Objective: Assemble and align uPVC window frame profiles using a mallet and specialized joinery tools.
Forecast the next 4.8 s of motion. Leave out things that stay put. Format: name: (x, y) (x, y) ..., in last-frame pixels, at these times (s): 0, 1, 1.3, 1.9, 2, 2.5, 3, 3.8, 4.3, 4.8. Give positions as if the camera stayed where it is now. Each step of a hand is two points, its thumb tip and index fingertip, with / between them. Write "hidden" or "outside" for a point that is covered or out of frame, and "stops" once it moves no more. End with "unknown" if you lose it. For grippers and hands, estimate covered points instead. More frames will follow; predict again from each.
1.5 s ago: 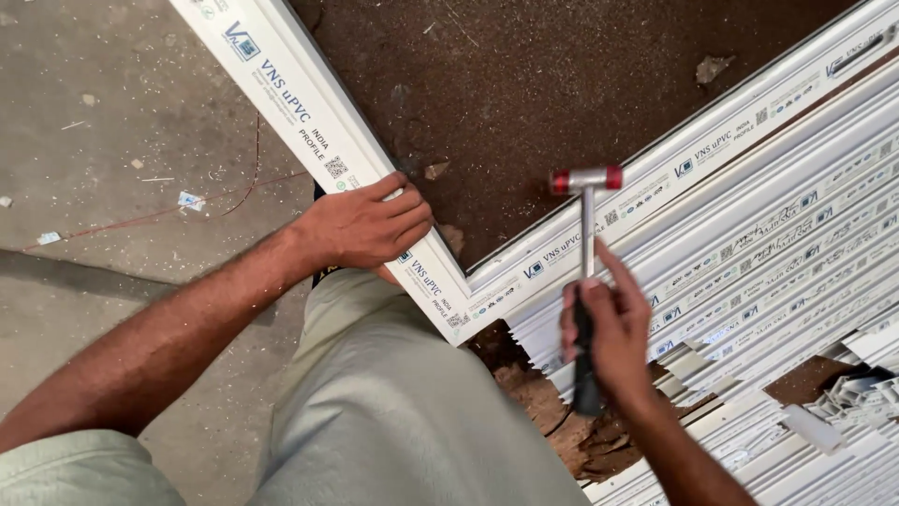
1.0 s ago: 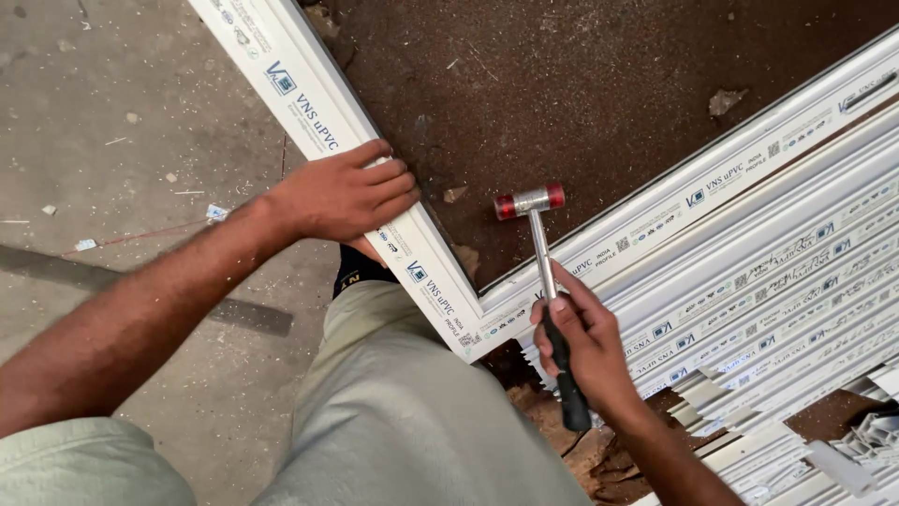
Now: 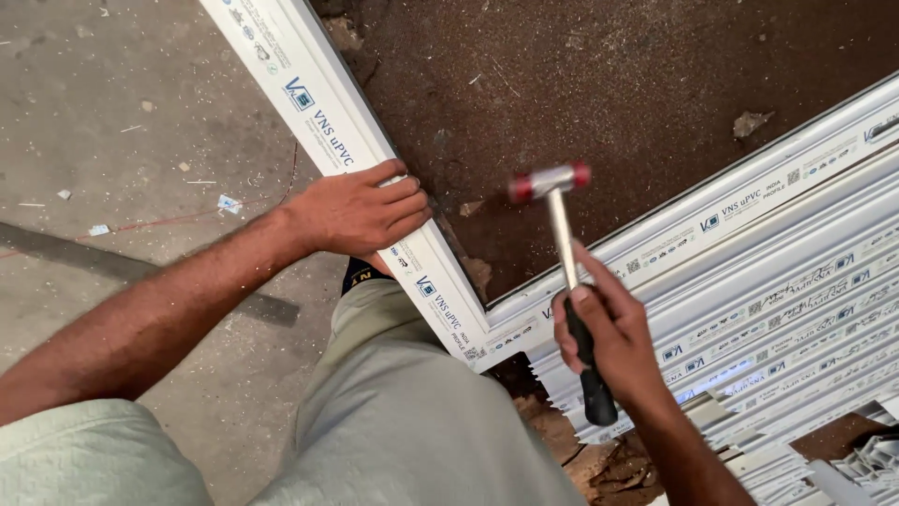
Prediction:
red-tipped mallet with steel shaft and black grip: (569, 267) outside outside outside outside (382, 29) outside outside (571, 351) (607, 370)
left hand: (403, 262)/(421, 209) (316, 107)/(340, 60) (318, 114)/(341, 65) (319, 110)/(348, 60) (319, 113)/(345, 64) (311, 111)/(340, 63) (325, 116)/(346, 67) (289, 56)/(316, 14) (473, 313)/(478, 278) (473, 305)/(483, 283)
right hand: (568, 301)/(560, 256) outside outside outside outside (383, 64)/outside (433, 39)/outside (443, 26)/outside (573, 368)/(576, 317) (592, 396)/(608, 342)

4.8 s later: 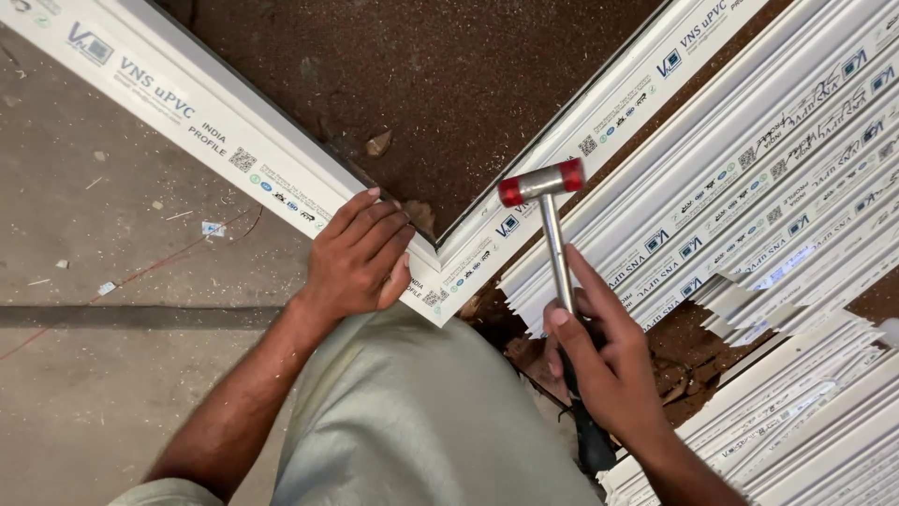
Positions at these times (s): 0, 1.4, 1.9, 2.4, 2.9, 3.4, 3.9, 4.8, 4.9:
red-tipped mallet with steel shaft and black grip: (563, 285) (518, 330) (481, 336) (497, 342) (522, 385) (455, 324) (469, 323) (466, 327) (486, 340)
left hand: (402, 255)/(407, 228) (376, 232)/(392, 215) (378, 293)/(403, 222) (381, 291)/(397, 228) (380, 295)/(397, 228) (381, 295)/(397, 228) (382, 303)/(404, 238) (350, 273)/(371, 212) (351, 268)/(372, 209)
right hand: (550, 319)/(561, 253) (520, 378)/(520, 302) (475, 378)/(482, 328) (481, 369)/(491, 335) (486, 393)/(509, 374) (482, 367)/(480, 353) (475, 361)/(479, 324) (465, 369)/(475, 329) (464, 366)/(475, 333)

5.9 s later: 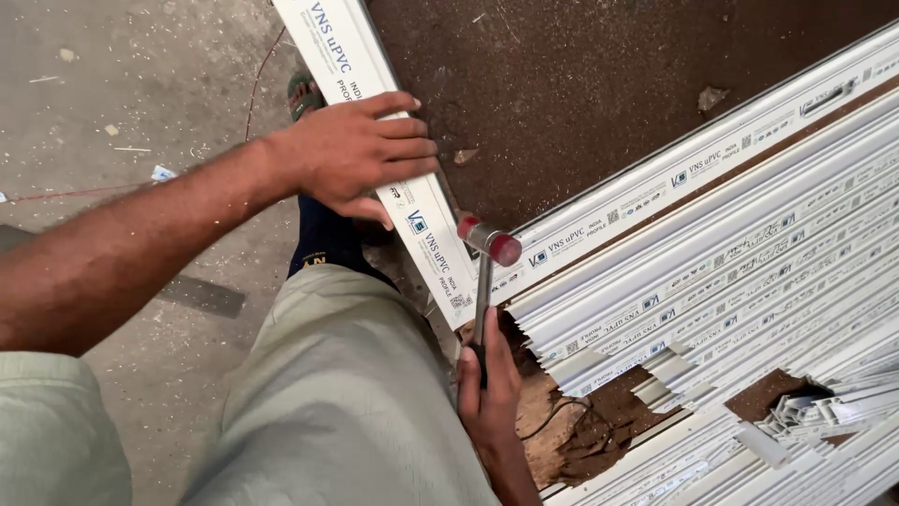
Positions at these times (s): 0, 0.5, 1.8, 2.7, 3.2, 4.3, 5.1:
red-tipped mallet with steel shaft and black grip: (482, 304) (485, 276) (423, 184) (432, 139) (469, 105) (377, 29) outside
left hand: (392, 229)/(433, 159) (384, 224)/(426, 156) (321, 114)/(368, 15) (277, 42)/outside (273, 36)/outside outside outside
right hand: (468, 356)/(494, 315) (465, 323)/(490, 278) (414, 240)/(424, 187) (421, 201)/(439, 139) (435, 177)/(464, 116) (415, 103)/(426, 34) (394, 26)/outside

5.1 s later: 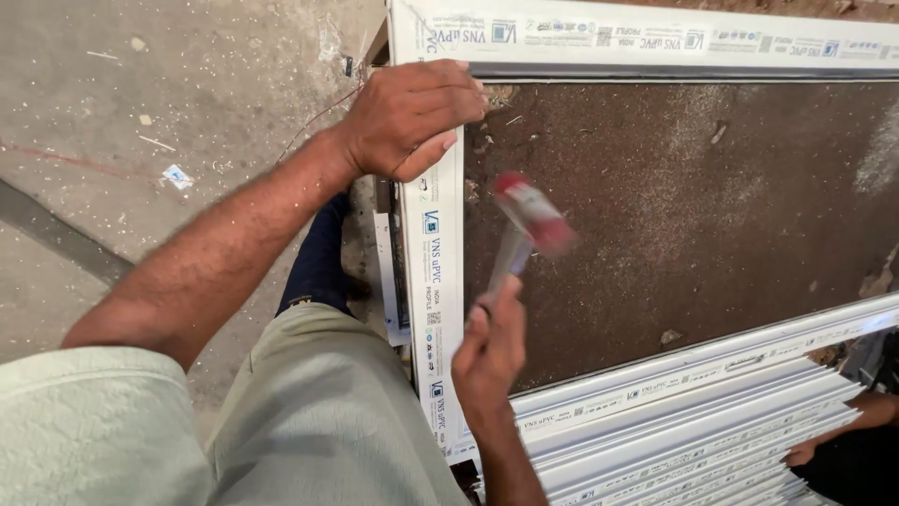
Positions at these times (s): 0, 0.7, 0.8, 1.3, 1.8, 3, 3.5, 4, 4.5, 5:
red-tipped mallet with steel shaft and black grip: (504, 275) (536, 216) (485, 181) (495, 152) (525, 144) (510, 198) (503, 183) (519, 228) (455, 308) (495, 316)
left hand: (445, 137)/(470, 119) (404, 110)/(442, 55) (401, 103)/(421, 33) (403, 115)/(384, 39) (467, 148)/(382, 43) (456, 74)/outside (456, 72)/outside (439, 65)/outside (440, 52)/outside (455, 87)/outside
right hand: (500, 321)/(546, 301) (494, 261)/(533, 222) (489, 240)/(525, 203) (482, 203)/(506, 146) (499, 202)/(526, 141) (501, 219)/(521, 175) (499, 206)/(518, 162) (503, 253)/(525, 206) (447, 330)/(464, 290) (481, 334)/(505, 296)

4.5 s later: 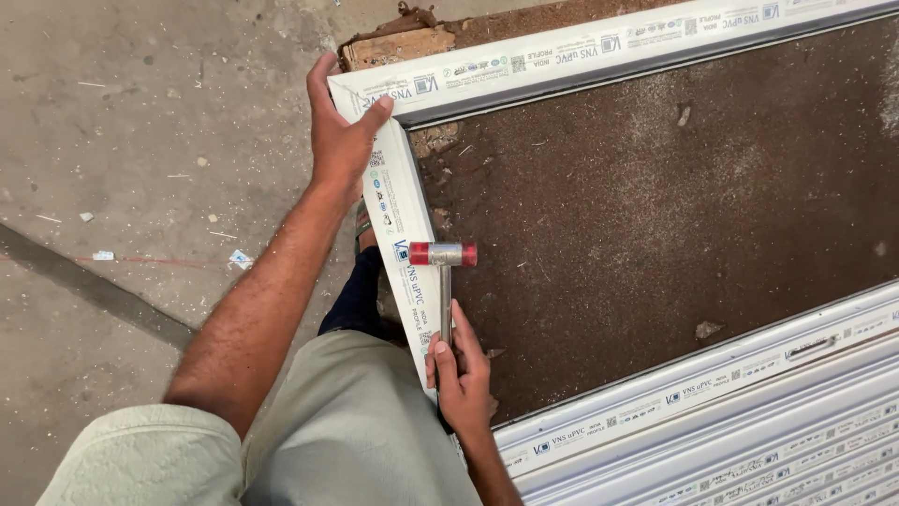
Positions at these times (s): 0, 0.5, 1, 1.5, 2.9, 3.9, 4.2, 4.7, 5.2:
red-tipped mallet with steel shaft and black grip: (445, 323) (483, 325) (546, 433) outside outside outside outside (387, 468) (381, 341)
left hand: (386, 108)/(328, 51) (403, 132)/(363, 62) (439, 391)/(471, 353) (445, 456)/(484, 443) (442, 425)/(479, 388) (444, 490)/(482, 471) (446, 486)/(488, 476) (335, 198)/(384, 174) (339, 177)/(392, 152)
right hand: (440, 345)/(452, 305) (471, 344)/(492, 306) (527, 452)/(564, 419) outside outside/(537, 484) outside outside (353, 475)/(414, 453) (358, 340)/(409, 325)

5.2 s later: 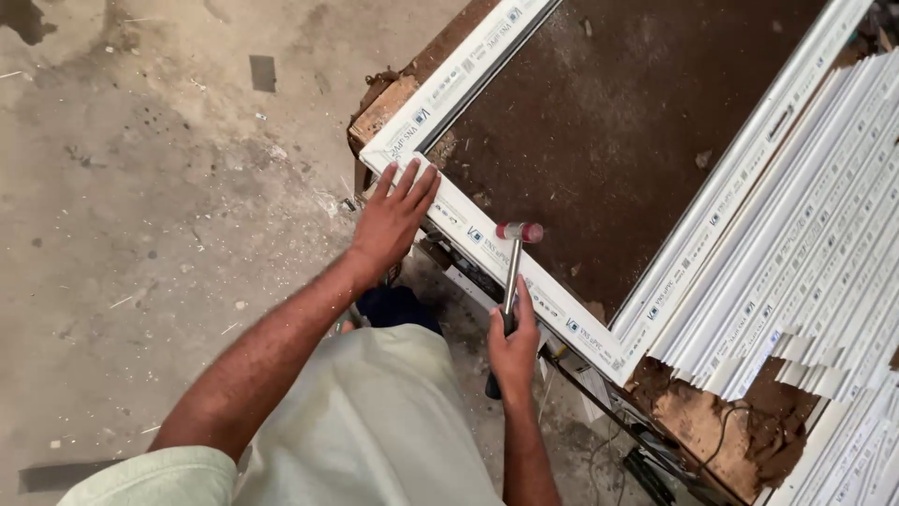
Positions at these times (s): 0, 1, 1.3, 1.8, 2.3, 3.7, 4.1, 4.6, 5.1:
red-tipped mallet with steel shaft and black grip: (510, 295) (420, 132) (395, 107) (410, 59) outside outside outside outside outside
left hand: (407, 213)/(434, 173) (269, 145)/(277, 128) (86, 119)/(81, 123) (226, 22)/(232, 18) outside outside outside outside outside
right hand: (494, 306)/(521, 272) (402, 149)/(415, 149) (383, 118)/(400, 120) (395, 74)/(412, 77) outside outside outside outside outside

